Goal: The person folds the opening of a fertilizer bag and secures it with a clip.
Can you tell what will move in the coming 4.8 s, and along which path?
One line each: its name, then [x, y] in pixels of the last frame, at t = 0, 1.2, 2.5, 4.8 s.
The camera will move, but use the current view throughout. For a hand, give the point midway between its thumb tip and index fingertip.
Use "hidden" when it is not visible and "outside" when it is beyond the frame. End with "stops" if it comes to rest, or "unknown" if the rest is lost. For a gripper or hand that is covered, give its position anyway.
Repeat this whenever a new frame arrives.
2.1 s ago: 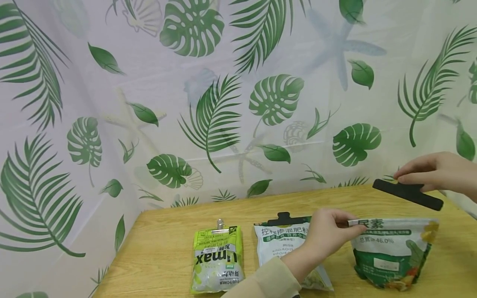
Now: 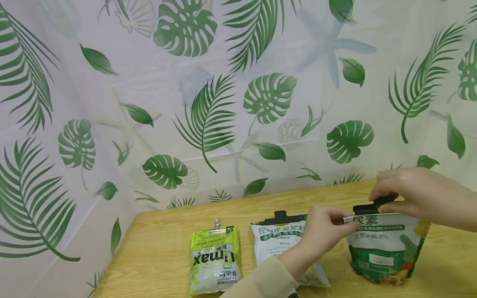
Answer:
black plastic bag clip: [383, 206] [386, 215] [382, 217] hidden

